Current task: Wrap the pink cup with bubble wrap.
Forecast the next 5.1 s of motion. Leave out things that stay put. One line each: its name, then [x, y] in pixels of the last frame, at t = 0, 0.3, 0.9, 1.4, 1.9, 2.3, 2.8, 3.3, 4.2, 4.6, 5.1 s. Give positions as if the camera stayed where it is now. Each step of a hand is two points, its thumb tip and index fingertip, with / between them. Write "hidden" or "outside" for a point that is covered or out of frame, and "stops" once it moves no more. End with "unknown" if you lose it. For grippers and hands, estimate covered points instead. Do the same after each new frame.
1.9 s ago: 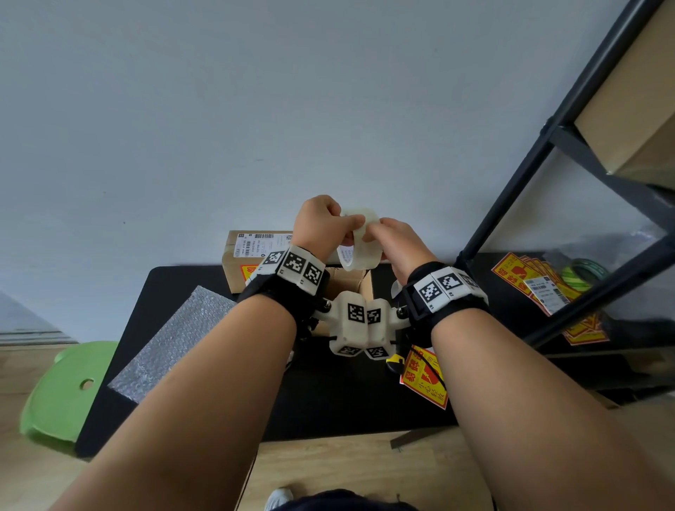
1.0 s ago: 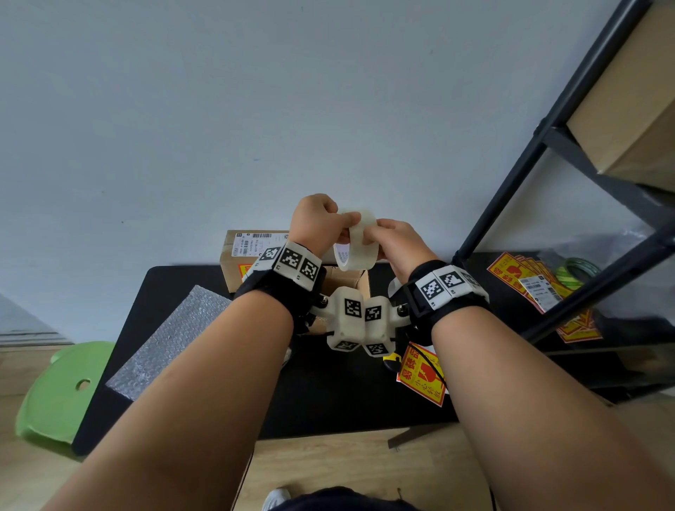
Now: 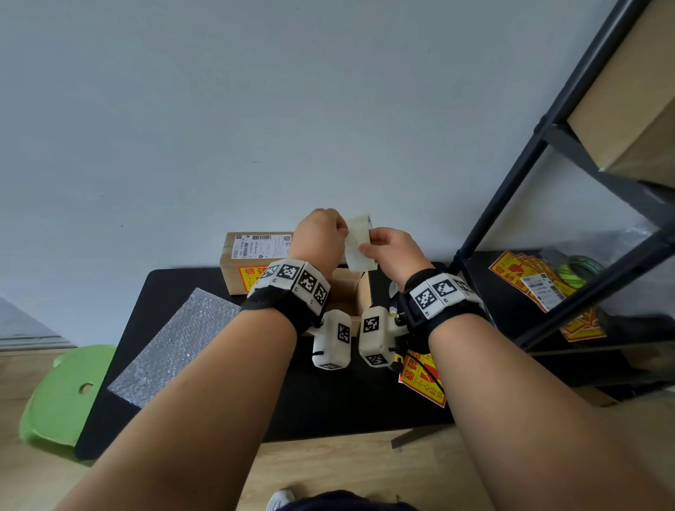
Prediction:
roll of clear tape: [359, 243] [359, 250] [362, 262] [357, 267] [359, 272] [366, 287] [349, 279] [358, 291] [329, 306] [310, 349] [306, 386]
left hand: [340, 223]/[341, 226] [339, 235]/[341, 237] [346, 248]/[349, 253] [337, 234]/[339, 235] [339, 253]/[338, 239] [339, 245]/[341, 230] [315, 224]/[315, 212] [308, 221]/[307, 209] [271, 217]/[266, 208] [254, 268]/[245, 254] [226, 328]/[226, 316]
right hand: [359, 249]/[355, 242] [362, 252]/[358, 248] [364, 256]/[361, 256] [352, 277]/[356, 257] [355, 277]/[355, 261] [354, 272]/[361, 286] [351, 268]/[352, 276] [346, 268]/[361, 283] [312, 262]/[321, 264] [306, 296]/[309, 318] [289, 352]/[297, 353]

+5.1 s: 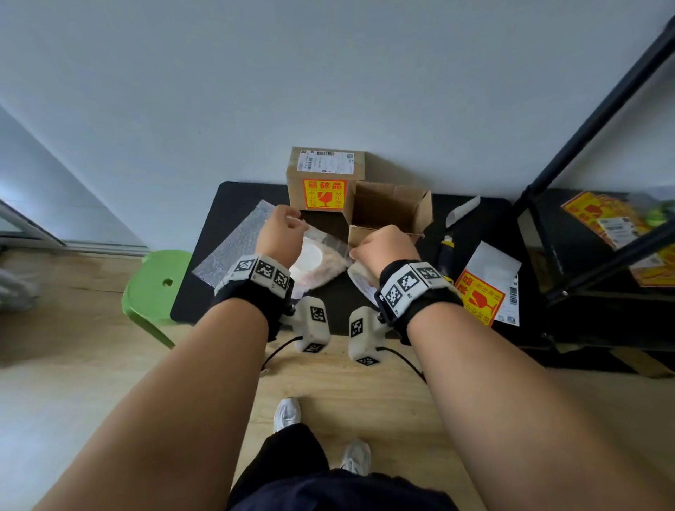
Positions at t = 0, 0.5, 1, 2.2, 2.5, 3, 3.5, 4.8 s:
roll of clear tape: [364, 282] [344, 283] [341, 274] [337, 267] [321, 261] [325, 255] [351, 272] [366, 316]
pink cup in bubble wrap: [316, 262] [312, 263] [311, 262] [289, 238] [288, 221] [289, 225] [313, 244] [333, 288]
left hand: [298, 222]/[297, 212] [298, 249]/[281, 245] [292, 252]/[285, 246] [293, 241]/[276, 244] [272, 218]/[272, 194] [282, 229]/[281, 211] [303, 239]/[295, 227] [330, 263]/[332, 271]
right hand: [352, 251]/[358, 254] [340, 254]/[338, 259] [337, 242]/[335, 246] [337, 235]/[334, 239] [321, 228]/[320, 232] [328, 222]/[329, 225] [352, 236]/[351, 239] [356, 280]/[355, 288]

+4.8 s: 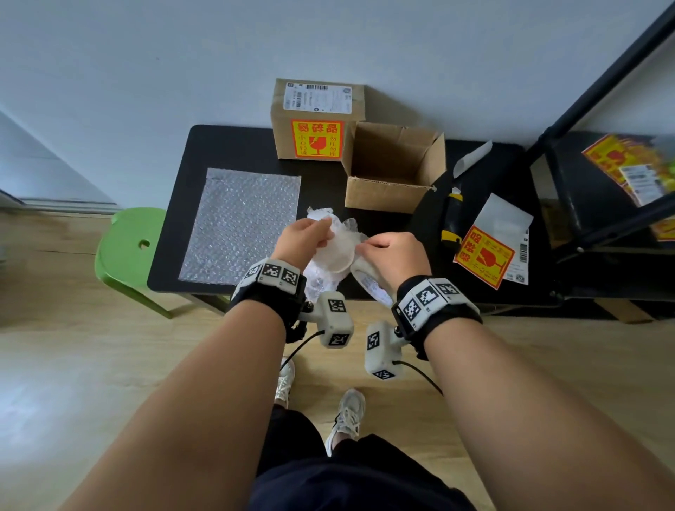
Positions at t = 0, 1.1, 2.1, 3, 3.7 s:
roll of clear tape: [370, 281] [352, 287] [362, 285] [363, 285] [370, 291]
pink cup in bubble wrap: [332, 251] [331, 244] [340, 240] stops
left hand: [328, 222]/[330, 232] [313, 216]/[315, 224] [318, 223]/[313, 226] [317, 223]/[319, 237] [336, 240]/[324, 223]
right hand: [359, 241]/[358, 251] [357, 246]/[361, 252] [350, 250]/[366, 258] [352, 254]/[366, 269] [359, 256]/[367, 269]

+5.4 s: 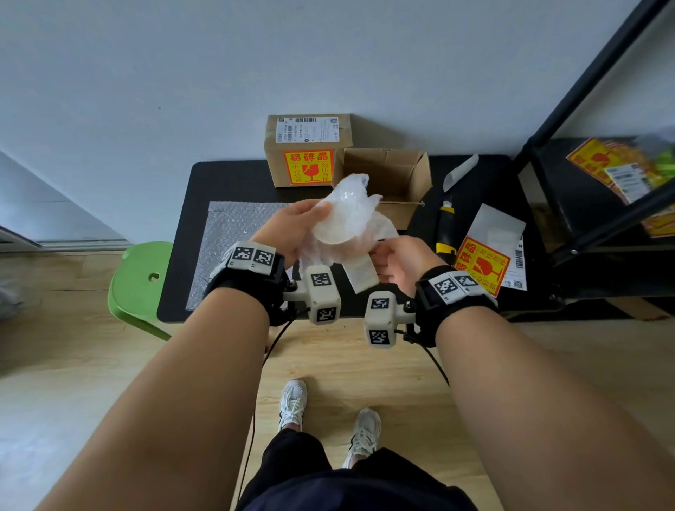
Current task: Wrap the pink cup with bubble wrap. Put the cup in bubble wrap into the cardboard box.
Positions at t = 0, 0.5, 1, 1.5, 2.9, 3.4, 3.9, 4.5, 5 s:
roll of clear tape: [361, 272] [373, 255] [384, 240] [394, 234] [391, 248] stops
pink cup in bubble wrap: [345, 221] [375, 254] [370, 280] [343, 277] [331, 259] [336, 269] [331, 271] [350, 217] [385, 166]
left hand: [329, 205]/[333, 208] [362, 256]/[372, 239] [353, 280]/[371, 258] [327, 272]/[329, 248] [315, 260]/[310, 233] [322, 269]/[324, 238] [322, 266]/[320, 236] [347, 202]/[328, 191] [390, 125]/[368, 150]

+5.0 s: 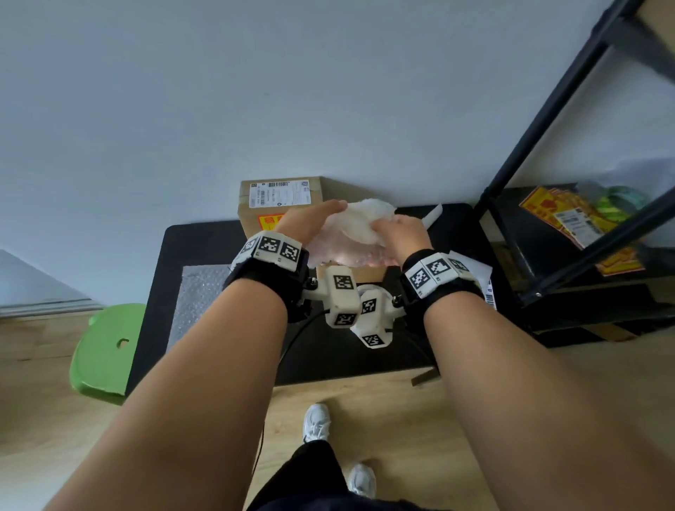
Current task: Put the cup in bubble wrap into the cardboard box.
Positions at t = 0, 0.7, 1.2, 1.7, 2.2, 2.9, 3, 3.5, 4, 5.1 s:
pink cup in bubble wrap: [354, 234] [350, 239] [355, 241] [353, 245] [352, 248] [352, 245] [351, 245] [346, 251] [353, 231] [363, 221]
left hand: [355, 201]/[338, 220] [331, 224]/[332, 231] [328, 233]/[320, 211] [328, 239]/[331, 243] [331, 239]/[343, 237] [331, 232]/[337, 234] [324, 227]/[322, 227] [314, 229]/[319, 231] [314, 224]/[318, 227] [341, 219]/[352, 199]
right hand: [370, 225]/[371, 231] [378, 226]/[381, 232] [366, 228]/[371, 234] [369, 240]/[366, 244] [362, 242]/[358, 240] [362, 233]/[368, 245] [351, 228]/[367, 245] [349, 231]/[363, 240] [375, 225]/[371, 222] [377, 217]/[374, 207]

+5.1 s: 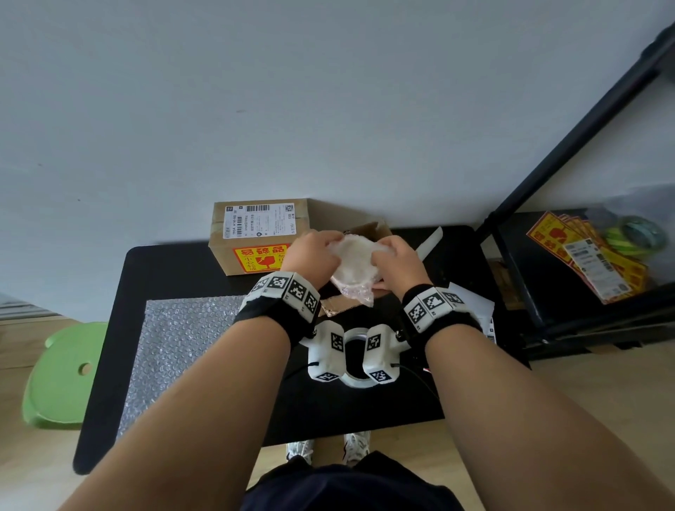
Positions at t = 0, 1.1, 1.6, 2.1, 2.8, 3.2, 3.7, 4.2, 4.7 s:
pink cup in bubble wrap: [356, 266] [341, 274] [342, 275] [332, 283] [332, 283] [332, 283] [332, 283] [332, 283] hidden
bubble wrap sheet: [179, 353] [179, 353] [179, 353] [179, 353] [179, 353] [194, 367] [184, 354] [180, 333] [286, 294]
left hand: [331, 260]/[344, 233] [315, 276]/[317, 277] [319, 274]/[321, 269] [237, 284]/[242, 264] [132, 378]/[133, 367] [144, 368]/[149, 369] [135, 351]/[144, 311] [131, 313]/[123, 313] [232, 274]/[214, 263]
right hand: [373, 259]/[369, 244] [359, 263]/[358, 263] [358, 277]/[360, 281] [319, 239]/[304, 242] [241, 359]/[257, 339] [251, 349]/[257, 353] [240, 321]/[231, 291] [244, 295]/[246, 290] [350, 284]/[363, 244]

